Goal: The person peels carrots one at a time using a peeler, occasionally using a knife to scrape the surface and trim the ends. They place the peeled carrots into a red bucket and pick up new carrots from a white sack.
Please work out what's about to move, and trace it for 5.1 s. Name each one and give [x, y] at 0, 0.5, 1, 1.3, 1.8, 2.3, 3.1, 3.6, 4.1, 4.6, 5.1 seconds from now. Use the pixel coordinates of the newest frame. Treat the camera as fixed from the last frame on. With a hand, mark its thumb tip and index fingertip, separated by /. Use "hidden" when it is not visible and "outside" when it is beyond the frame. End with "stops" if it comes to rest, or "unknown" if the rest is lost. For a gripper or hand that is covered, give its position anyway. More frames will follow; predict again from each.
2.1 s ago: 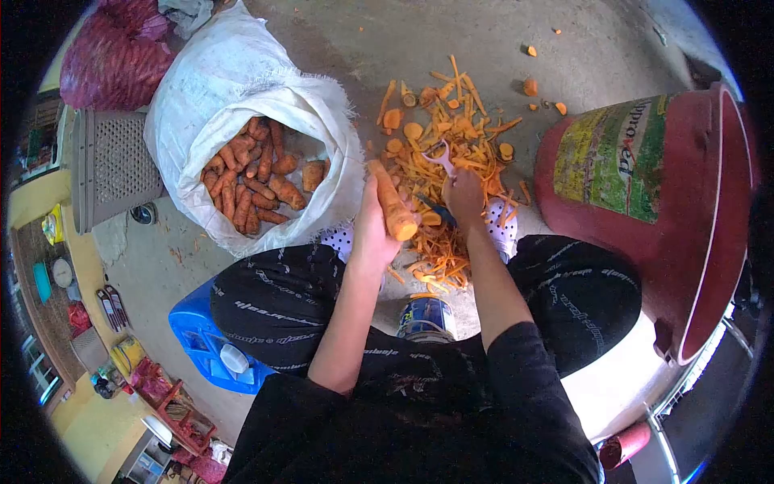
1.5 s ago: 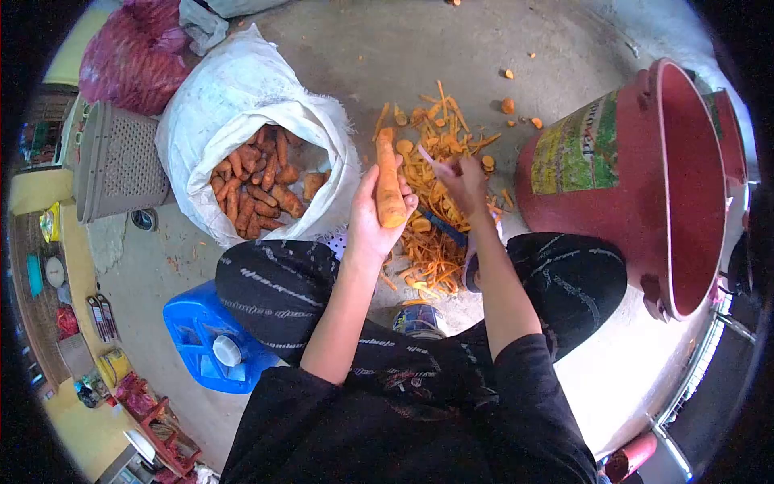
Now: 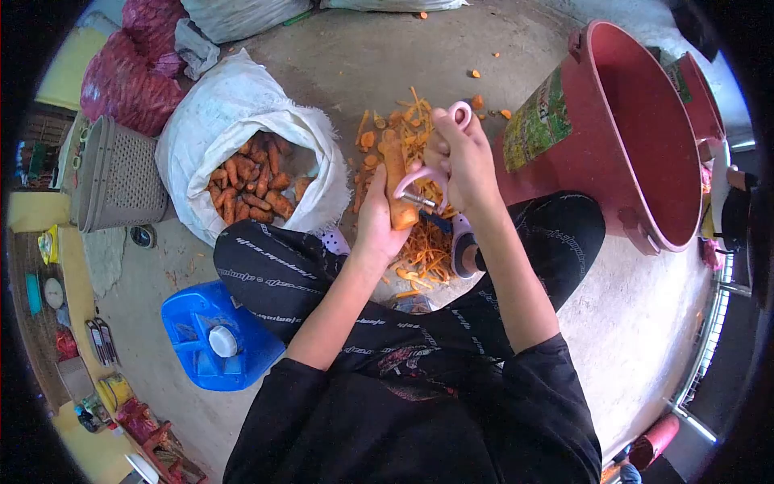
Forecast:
large carrot: [397, 179] [415, 207] [383, 179] [382, 181] [384, 178] [404, 196] [392, 175] [399, 183] [411, 186] [389, 171] [395, 174]
pink Y-shaped peeler: [435, 167] [423, 139] [424, 101] [431, 167] [416, 181] [418, 121] [423, 183] [424, 167] [434, 104] [417, 179] [419, 167]
left hand: [385, 166]/[403, 158] [397, 181]/[413, 176] [367, 167]/[388, 167] [368, 167]/[390, 164] [373, 171]/[392, 165] [391, 182]/[410, 178] [377, 173]/[398, 169] [387, 177]/[407, 168] [401, 181]/[415, 183] [376, 170]/[392, 167] [389, 176]/[401, 163]
right hand: [439, 114]/[448, 122] [423, 98]/[431, 104] [416, 94]/[433, 88] [446, 111]/[443, 120] [429, 124]/[427, 134] [424, 79]/[428, 90] [431, 128]/[433, 137] [428, 117]/[432, 128] [434, 69]/[440, 76] [425, 127]/[427, 135] [422, 117]/[425, 127]

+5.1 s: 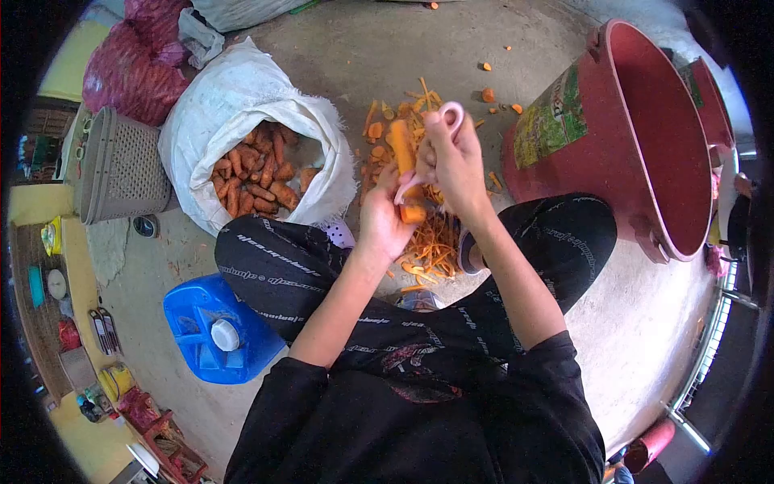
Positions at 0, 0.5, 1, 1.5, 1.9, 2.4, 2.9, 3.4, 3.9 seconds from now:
large carrot: [405, 169] [423, 179] [400, 173] [397, 173] [425, 200] [405, 178] [394, 173] [400, 178] [420, 196]
pink Y-shaped peeler: [431, 163] [442, 92] [448, 173] [436, 185] [445, 123] [453, 116] [435, 188] [443, 186] [442, 118]
left hand: [399, 172]/[411, 158] [411, 175]/[425, 169] [385, 162]/[413, 156] [382, 166]/[410, 157] [412, 183]/[433, 182] [392, 165]/[414, 164] [381, 164]/[404, 162] [386, 168]/[408, 164] [408, 184]/[423, 193]
right hand: [436, 111]/[439, 122] [442, 60]/[449, 69] [473, 110]/[472, 124] [453, 129]/[457, 140] [453, 77]/[457, 87] [459, 69]/[464, 77] [456, 133]/[457, 145] [460, 134]/[463, 143] [442, 76]/[449, 84]

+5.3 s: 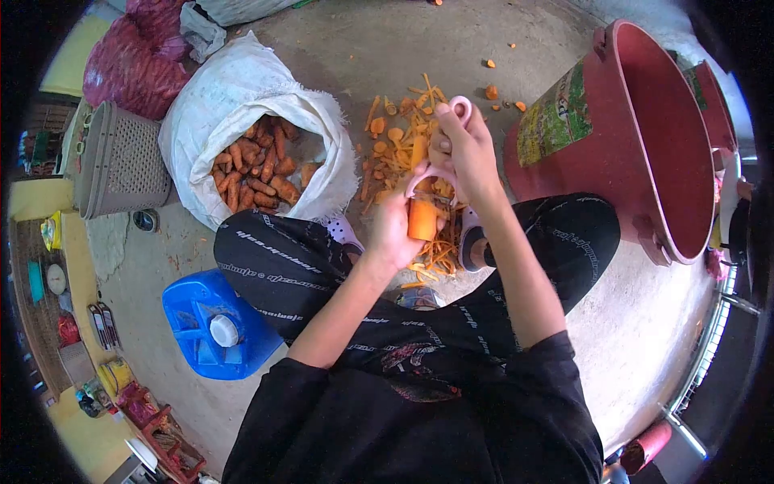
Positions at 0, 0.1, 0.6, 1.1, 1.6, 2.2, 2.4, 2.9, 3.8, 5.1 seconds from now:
large carrot: [421, 191] [420, 190] [410, 177] [393, 172] [405, 169] [416, 186] [419, 183] [394, 170] stops
pink Y-shaped peeler: [440, 162] [438, 161] [457, 86] [435, 190] [431, 181] [433, 104] [445, 84] [440, 185] [428, 178] [444, 160]
left hand: [398, 168]/[422, 168] [403, 172]/[428, 171] [396, 164]/[416, 165] [378, 161]/[404, 163] [389, 162]/[412, 159] [397, 170]/[419, 176] [400, 167]/[422, 175] [380, 162]/[401, 163] [387, 157]/[401, 160] [379, 155]/[403, 157]
right hand: [443, 109]/[450, 119] [443, 104]/[451, 114] [456, 55]/[465, 64] [462, 131]/[464, 145] [438, 122]/[445, 131] [437, 62]/[446, 70] [440, 47]/[454, 54] [465, 128]/[466, 141] [433, 121]/[443, 130] [467, 96]/[471, 112]

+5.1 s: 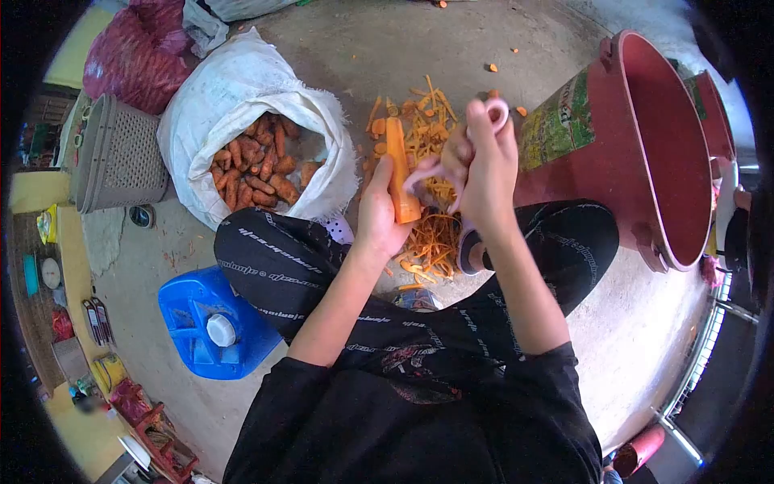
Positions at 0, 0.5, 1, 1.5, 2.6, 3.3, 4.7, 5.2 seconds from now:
large carrot: [400, 171] [400, 172] [402, 170] [426, 183] [410, 173] [418, 177] [412, 188] [417, 190]
pink Y-shaped peeler: [452, 165] [444, 189] [434, 170] [442, 93] [437, 182] [461, 95] [456, 115] [483, 160]
left hand: [386, 157]/[409, 159] [386, 163]/[407, 167] [391, 162]/[413, 157] [407, 168]/[433, 175] [394, 164]/[420, 165] [403, 161]/[426, 170] [397, 166]/[420, 176] [401, 162]/[429, 172]
right hand: [478, 102]/[481, 118] [468, 132]/[469, 146] [442, 109]/[449, 119] [445, 52]/[453, 60] [442, 121]/[452, 133] [467, 47]/[472, 57] [479, 61]/[480, 76] [518, 92]/[515, 112]

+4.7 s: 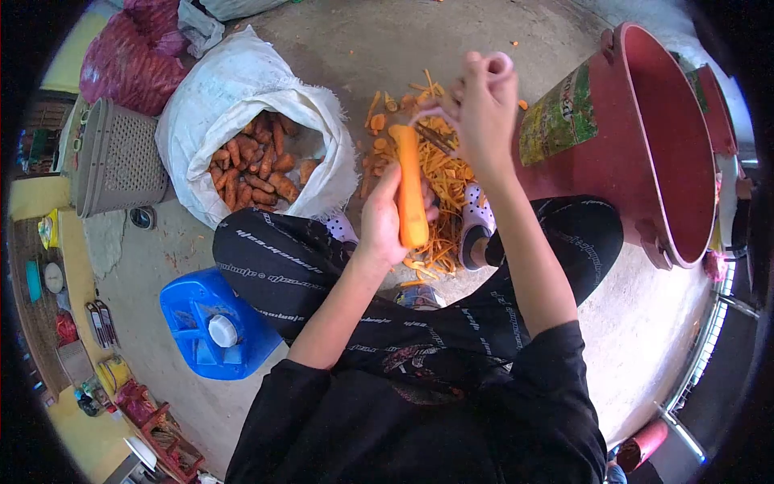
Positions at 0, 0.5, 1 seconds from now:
pink Y-shaped peeler: [455, 110] [483, 157] [446, 200]
right hand: [477, 54]/[479, 69] [518, 86]/[516, 107] [452, 136]/[456, 148]

